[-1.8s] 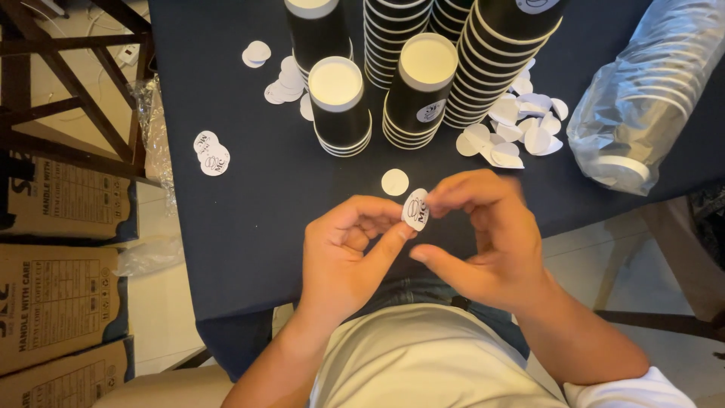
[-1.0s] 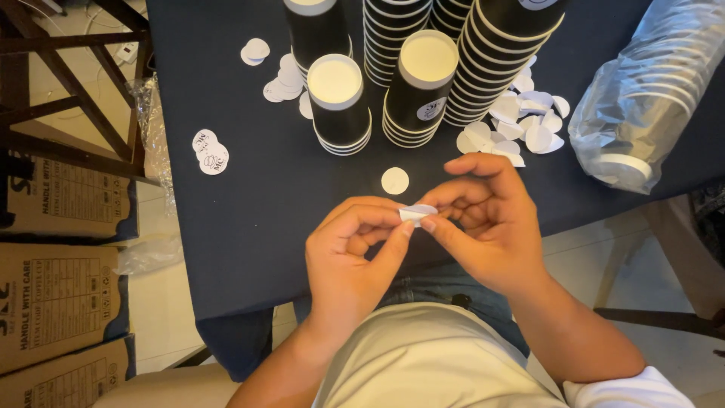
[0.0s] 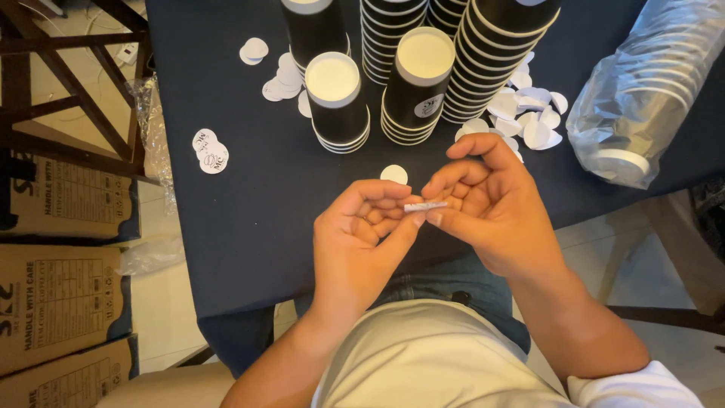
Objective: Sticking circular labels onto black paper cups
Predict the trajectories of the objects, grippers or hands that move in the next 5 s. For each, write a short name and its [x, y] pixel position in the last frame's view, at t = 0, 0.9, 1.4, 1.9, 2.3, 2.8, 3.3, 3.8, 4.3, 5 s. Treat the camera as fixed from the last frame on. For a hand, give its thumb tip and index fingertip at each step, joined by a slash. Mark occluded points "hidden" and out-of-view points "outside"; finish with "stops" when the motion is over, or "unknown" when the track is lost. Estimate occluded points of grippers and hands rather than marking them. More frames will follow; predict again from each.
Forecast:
round white MC logo sticker: [425, 207] [432, 197] [438, 196] [409, 198] [430, 207] [386, 161] [348, 135] [316, 82] [347, 9] [466, 114]
black paper cup: [336, 100] [336, 100] [336, 100] [336, 100] [336, 100] [338, 100] [339, 98] [351, 143] [344, 83] [365, 136]
short stack of black paper cups: [341, 141] [341, 141] [341, 141] [341, 141] [341, 141] [344, 129] [341, 138] [361, 177] [347, 141] [338, 136]
left hand: [424, 216]/[407, 195] [425, 212]/[421, 200] [432, 214]/[427, 202] [403, 200]/[405, 202] [416, 199]/[423, 187] [373, 132]/[309, 67] [367, 140]/[331, 77] [383, 183]/[346, 87] [376, 152]/[327, 63] [383, 165]/[360, 95]
right hand: [431, 213]/[452, 159] [439, 209]/[477, 159] [447, 206]/[485, 164] [427, 210]/[450, 172] [431, 194]/[413, 184] [394, 154]/[389, 163] [359, 136]/[365, 134] [331, 79]/[332, 81] [371, 8]/[362, 8] [490, 114]/[476, 107]

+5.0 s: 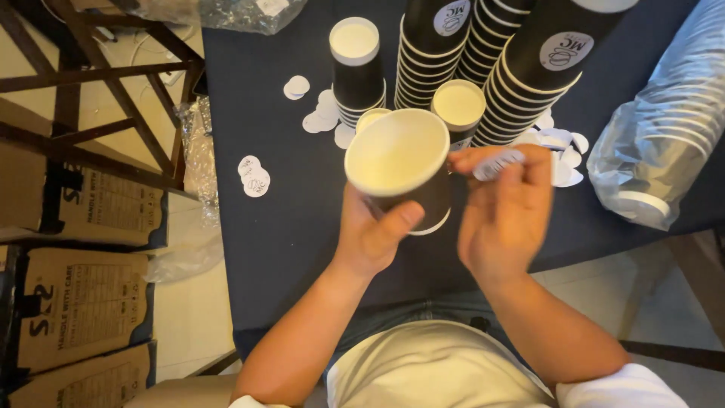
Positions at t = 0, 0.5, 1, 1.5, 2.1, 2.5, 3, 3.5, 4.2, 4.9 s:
round white MC logo sticker: [498, 164] [495, 223] [510, 246] [476, 226] [451, 215] [452, 215] [447, 216] [448, 212] [497, 191] [465, 140]
black paper cup: [407, 179] [421, 172] [436, 190] [441, 191] [439, 195] [437, 193] [433, 194] [436, 193] [490, 157] [455, 118]
black paper cup: [372, 119] [372, 119] [372, 119] [372, 119] [372, 119] [372, 119] [372, 119] [372, 119] [372, 119] [378, 144]
left hand: [421, 205]/[402, 141] [392, 181]/[399, 127] [409, 198]/[407, 153] [419, 184]/[424, 151] [427, 193]/[433, 160] [448, 204]/[437, 167] [434, 201]/[429, 167] [434, 201]/[439, 170] [462, 225]/[419, 169] [396, 186]/[354, 128]
right hand: [520, 167]/[507, 159] [515, 222]/[510, 225] [529, 241]/[519, 239] [490, 219]/[494, 221] [464, 211]/[466, 211] [460, 211]/[464, 211] [466, 212]/[462, 209] [507, 202]/[509, 170] [519, 173]/[548, 124] [417, 195]/[420, 185]

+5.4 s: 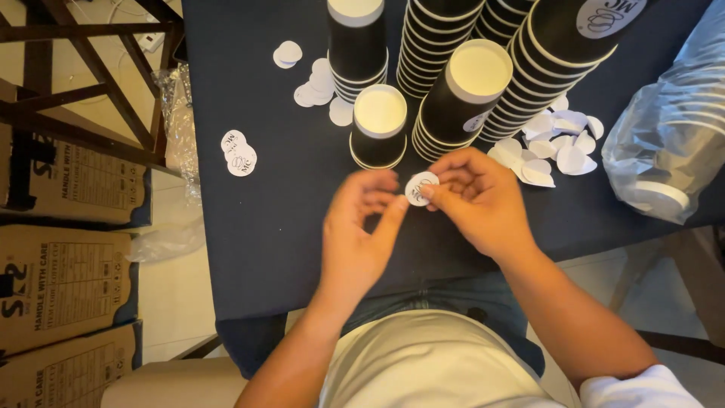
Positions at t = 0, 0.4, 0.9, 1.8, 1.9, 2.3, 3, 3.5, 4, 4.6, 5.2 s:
round white MC logo sticker: [423, 188] [436, 202] [439, 181] [472, 217] [470, 225] [472, 243] [476, 257] [480, 264] [481, 266] [482, 269] [489, 272]
round white MC logo sticker: [420, 189] [432, 203] [327, 180] stops
left hand: [406, 200]/[389, 173] [426, 207]/[425, 189] [329, 188]/[315, 168] [464, 244]/[468, 238] [466, 246]/[469, 245] [477, 259]/[475, 263] [476, 269]/[477, 269] [478, 271]/[480, 278] [491, 281]/[481, 285] [491, 284]/[481, 289] [496, 283]/[488, 288]
right hand: [425, 191]/[432, 170] [446, 198]/[460, 174] [450, 178]/[446, 164] [474, 234]/[484, 230] [476, 242]/[484, 240] [477, 264]/[483, 258] [486, 271]/[486, 264] [487, 278]/[489, 276] [488, 282]/[492, 278] [489, 288]/[492, 283] [495, 288]/[498, 283]

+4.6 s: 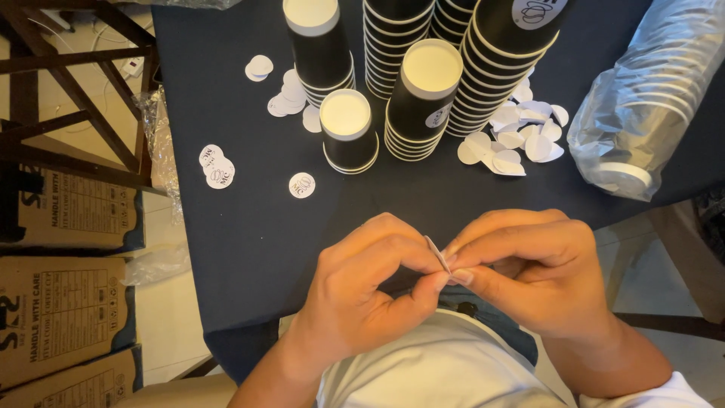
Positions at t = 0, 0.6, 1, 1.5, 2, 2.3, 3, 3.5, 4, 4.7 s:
round white MC logo sticker: [437, 255] [444, 257] [466, 259] [478, 268] [471, 263] [460, 258] [445, 248] [443, 249] [441, 242] [445, 226]
left hand: [444, 268]/[436, 273] [448, 267]/[442, 273] [472, 271]/[466, 276] [487, 284]/[477, 286] [480, 278]/[476, 285] [483, 289]/[461, 276] [435, 266]/[434, 268] [433, 263]/[429, 264] [447, 251]/[436, 231] [451, 244]/[440, 228]
right hand: [450, 274]/[452, 269] [456, 273]/[458, 268] [475, 276]/[477, 271] [481, 287]/[488, 279] [481, 282]/[487, 285] [476, 282]/[474, 280] [461, 293]/[474, 263] [466, 249]/[463, 257] [461, 234]/[463, 236] [459, 235]/[484, 192]

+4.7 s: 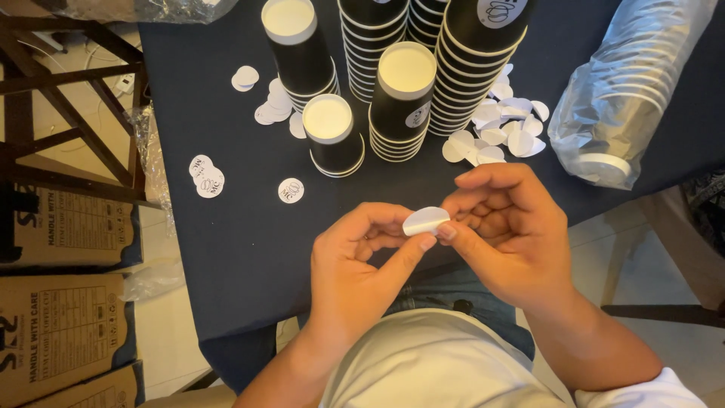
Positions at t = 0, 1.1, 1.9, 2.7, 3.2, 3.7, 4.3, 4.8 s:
black paper cup: [332, 135] [332, 135] [332, 135] [365, 186] [380, 187] [384, 179] [385, 170] [401, 189]
short stack of black paper cups: [338, 169] [338, 169] [338, 169] [364, 207] [378, 212] [382, 210] [373, 205] [388, 228]
round white MC logo sticker: [426, 221] [420, 222] [422, 222] [339, 156] [371, 141] [391, 120] [420, 102] [414, 127]
left hand: [431, 238]/[420, 223] [411, 230]/[412, 235] [410, 208]/[417, 185] [394, 222]/[367, 142] [396, 225]/[376, 155] [422, 202]/[371, 135] [417, 194]/[339, 125] [419, 236]/[379, 143]
right hand: [440, 229]/[462, 186] [430, 230]/[453, 209] [425, 211]/[409, 191] [347, 153]/[352, 152] [387, 139]/[382, 144] [406, 113]/[392, 123] [435, 96]/[406, 103] [441, 124]/[421, 125]

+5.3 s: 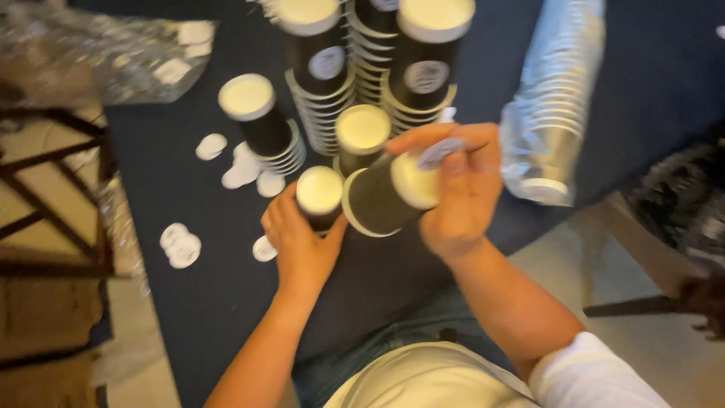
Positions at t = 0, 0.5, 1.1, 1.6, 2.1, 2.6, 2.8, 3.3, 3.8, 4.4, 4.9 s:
black paper cup: [390, 193] [380, 220] [332, 222] [357, 227] [348, 218] [351, 214] [350, 215] [351, 214] [350, 212] [347, 216] [346, 221]
short stack of black paper cups: [321, 203] [291, 192] stops
round white MC logo sticker: [441, 153] [444, 156] [430, 250] [388, 255] [374, 250] [374, 232] [373, 233] [370, 232] [366, 228] [361, 230] [359, 243]
left hand: [349, 216]/[298, 182] [377, 280]/[326, 198] [356, 251]/[304, 175] [312, 215]/[340, 197] [352, 231]/[341, 191] [340, 223]/[349, 189] [345, 227]/[350, 190] [358, 235]/[352, 195] [350, 227]/[349, 193] [345, 229]/[344, 188] [343, 242]/[343, 193]
right hand: [454, 157]/[442, 158] [451, 157]/[428, 162] [429, 249]/[429, 252] [392, 254]/[397, 258] [377, 249]/[389, 240] [381, 228]/[390, 224] [381, 229]/[390, 225] [377, 230]/[385, 224] [382, 224]/[379, 218] [439, 178]/[437, 175] [385, 234]/[379, 183]

